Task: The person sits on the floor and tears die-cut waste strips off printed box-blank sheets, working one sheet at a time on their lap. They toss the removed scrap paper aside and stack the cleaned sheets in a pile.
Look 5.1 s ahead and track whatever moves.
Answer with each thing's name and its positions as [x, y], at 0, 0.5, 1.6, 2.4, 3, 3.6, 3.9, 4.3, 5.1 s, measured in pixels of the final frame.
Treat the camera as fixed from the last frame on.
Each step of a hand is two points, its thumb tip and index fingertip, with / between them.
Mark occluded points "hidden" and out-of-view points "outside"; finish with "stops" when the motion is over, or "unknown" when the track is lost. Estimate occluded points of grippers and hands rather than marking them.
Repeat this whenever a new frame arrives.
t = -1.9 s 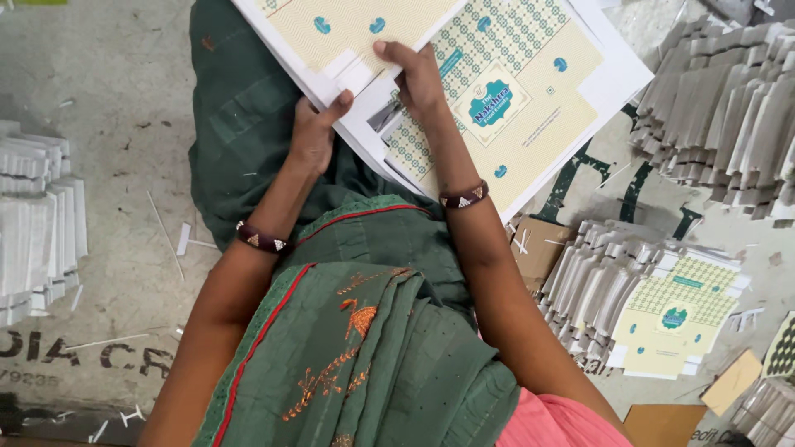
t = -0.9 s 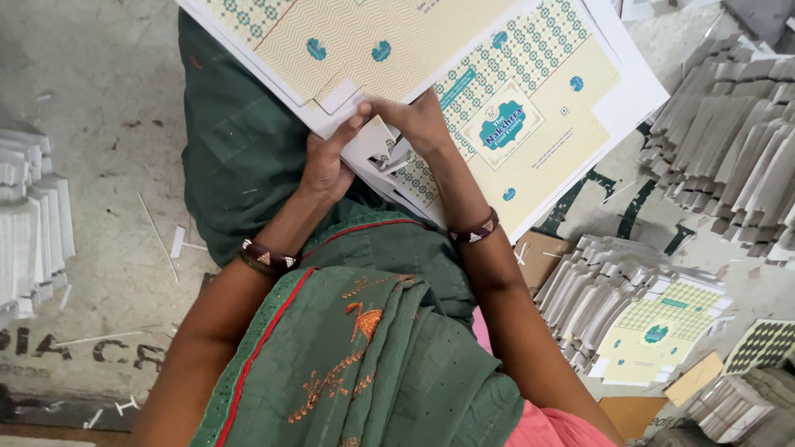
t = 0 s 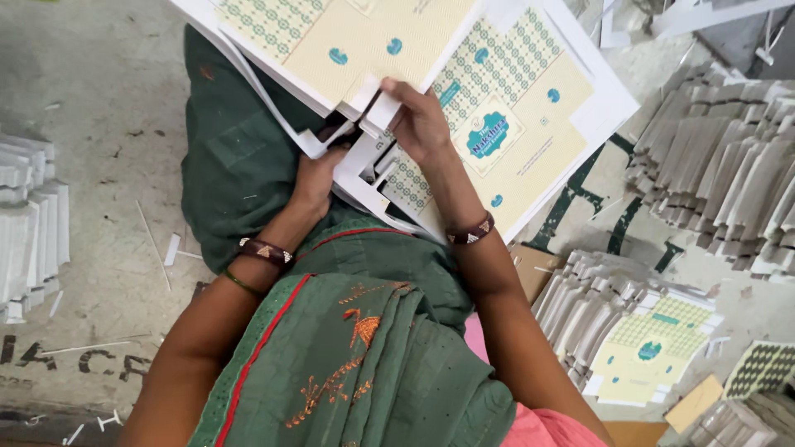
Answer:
bundle of printed box blanks: [360, 25] outside [415, 50] [403, 103] [434, 118] [453, 132] [455, 151] stops
white die-cut waste frames: [345, 161] [322, 140] [279, 72] [302, 96] [313, 132] [359, 123] [363, 136] [351, 140] [345, 125]
left hand: [348, 148]/[352, 126] [248, 106]/[251, 95] [285, 57]/[288, 29] [312, 118]/[314, 95] [318, 144]/[313, 124] [344, 155]/[340, 124] [356, 143]/[352, 147] [344, 127]/[345, 145] [352, 150]/[358, 135]
right hand: [394, 80]/[388, 60] [405, 64]/[414, 34] [491, 129]/[470, 128] [327, 45]/[337, 10] [326, 50]/[355, 72] [372, 74]/[382, 85] [382, 93]/[390, 106] [374, 102]/[387, 113] [371, 87]/[385, 104]

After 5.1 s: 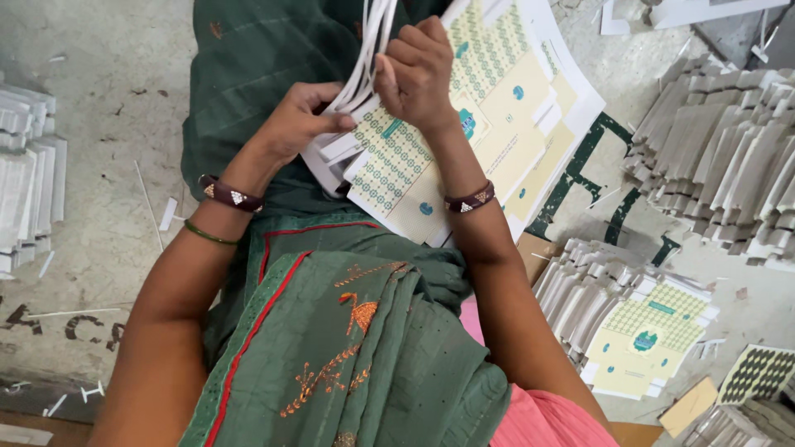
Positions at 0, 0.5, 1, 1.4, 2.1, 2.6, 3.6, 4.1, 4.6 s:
bundle of printed box blanks: [462, 122] [472, 119] [465, 109] [473, 111] [424, 124] [432, 132] [533, 27] [787, 291] [655, 357]
white die-cut waste frames: [348, 99] [338, 96] [363, 114] [291, 73] [320, 6] [373, 152] stops
left hand: [353, 123]/[361, 109] [340, 90]/[346, 98] [361, 136]/[343, 149] [267, 54]/[271, 81] [323, 40]/[332, 46] [368, 87]/[376, 77] [397, 11]/outside [600, 118]/[668, 59] [464, 111]/[488, 80]
right hand: [375, 53]/[388, 73] [407, 30]/[421, 60] outside/[375, 16] [406, 33]/[411, 52] [274, 103]/[282, 101] [452, 127]/[470, 117] [500, 141]/[516, 127] [574, 282]/[581, 280] [586, 344]/[578, 347]

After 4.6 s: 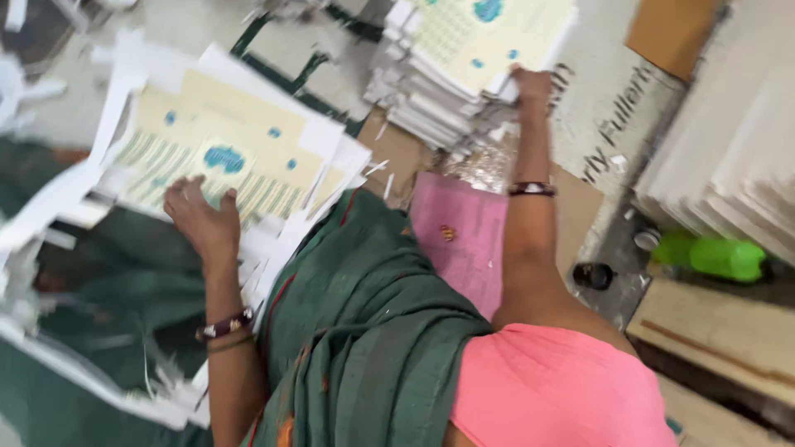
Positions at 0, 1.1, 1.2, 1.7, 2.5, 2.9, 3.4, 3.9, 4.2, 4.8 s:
bundle of printed box blanks: [487, 22] [402, 23] stops
bundle of printed box blanks: [226, 156] [208, 161] [204, 162] [106, 205] hidden outside outside outside outside outside
white die-cut waste frames: [87, 186] [179, 263] [185, 263] [137, 238] outside [113, 378] outside outside outside outside
left hand: [234, 190]/[199, 170] [215, 202]/[172, 194] [210, 198]/[167, 190] [189, 172]/[143, 168] outside [133, 429]/[98, 439] [103, 432]/[63, 438] [78, 382]/[55, 362] [108, 329]/[103, 321] [145, 334]/[122, 326]
right hand: [510, 56]/[518, 60] [278, 112]/[301, 92] [272, 106]/[295, 108] [281, 65]/[268, 45] [219, 44]/outside [205, 219]/[185, 208] [105, 203]/[89, 193] [102, 217]/[47, 142] [57, 379]/outside [116, 429]/outside

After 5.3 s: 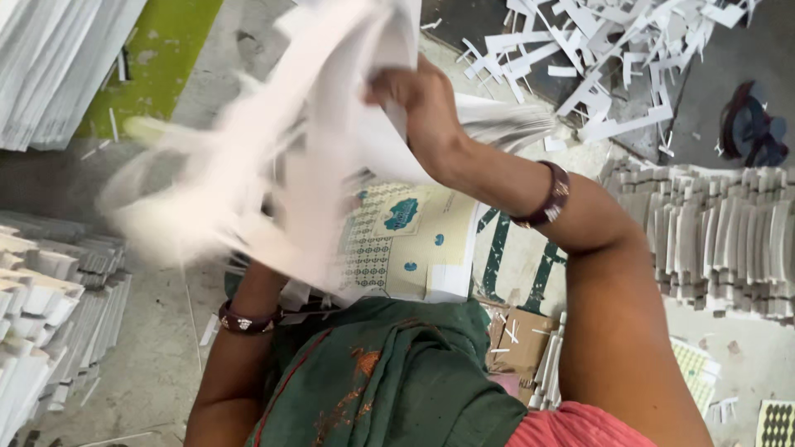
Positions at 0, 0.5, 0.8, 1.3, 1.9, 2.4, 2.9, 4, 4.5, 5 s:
bundle of printed box blanks: [400, 223] [389, 214] [401, 218] [422, 249] [421, 257] [416, 263] [414, 237] [384, 235] [367, 220] [376, 240]
white die-cut waste frames: [298, 149] [238, 96] [315, 137] [311, 188] [292, 177] [268, 184] [269, 141] [363, 109] [371, 107] [389, 153]
left hand: [348, 206]/[335, 172] [345, 195]/[341, 166] [370, 227]/[363, 172] [356, 271]/[364, 237] [356, 274]/[377, 223] [351, 269]/[371, 241] [354, 222]/[364, 196] [344, 227]/[357, 191] [294, 209]/[299, 183] [303, 218]/[297, 143]
right hand: [372, 104]/[355, 93] [323, 147]/[345, 74] [348, 135]/[380, 132] [323, 159]/[357, 188] [371, 208]/[353, 177] [386, 204]/[343, 181] [385, 157]/[371, 135] [425, 99]/[414, 90] [481, 120]/[468, 115] [497, 166]/[479, 175]

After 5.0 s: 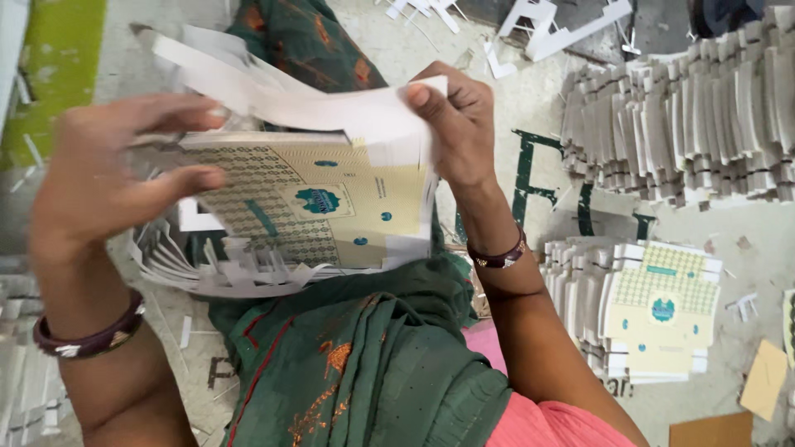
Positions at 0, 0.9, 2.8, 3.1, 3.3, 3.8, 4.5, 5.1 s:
bundle of printed box blanks: [317, 199] [337, 201] [331, 192] [320, 194] [290, 151] [205, 149] [226, 99] [221, 174]
white die-cut waste frames: [304, 106] [288, 118] [280, 181] [279, 282] [290, 242] [288, 176] [331, 141] [302, 120]
left hand: [231, 190]/[208, 116] [338, 166]/[325, 151] [319, 156]/[338, 110] [309, 133]/[295, 105] [244, 122]/[225, 91] [117, 167]/[82, 146] [354, 86]/[349, 74] [313, 178]/[315, 182]
right hand: [416, 92]/[408, 109] [404, 85]/[383, 119] [458, 168]/[425, 162] [422, 238]/[417, 253] [446, 177]/[441, 188] [370, 154]/[392, 157] [387, 78]/[404, 83] [363, 134]/[370, 168]

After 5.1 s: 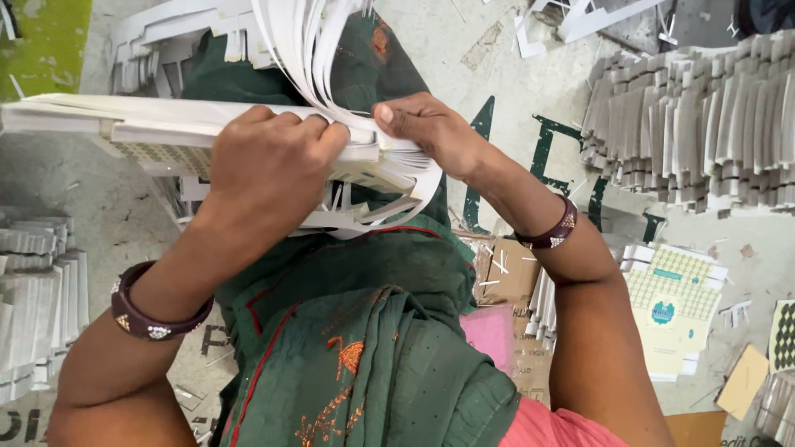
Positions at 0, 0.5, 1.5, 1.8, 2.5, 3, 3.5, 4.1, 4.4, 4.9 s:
bundle of printed box blanks: [217, 134] [209, 135] [148, 119] [177, 114] [188, 134] [227, 118] [258, 133] [335, 30] [318, 37] [264, 111]
white die-cut waste frames: [311, 81] [288, 76] [316, 73] [300, 122] [393, 163] [383, 173] [307, 185] stops
left hand: [318, 148]/[320, 151] [294, 159]/[308, 151] [281, 142]/[292, 110] [310, 202]/[333, 155] [284, 239]/[330, 189] [270, 82]/[282, 62] [416, 111]/[404, 112] [334, 135]/[309, 120] [199, 68]/[89, 5] [187, 145]/[181, 140]
right hand: [376, 103]/[380, 141] [382, 107]/[384, 143] [391, 101]/[371, 76] [376, 108]/[345, 100] [492, 51]/[474, 42] [482, 107]/[482, 114] [295, 161]/[260, 57] [457, 25]/[456, 7] [483, 84]/[503, 52] [390, 131]/[399, 101]

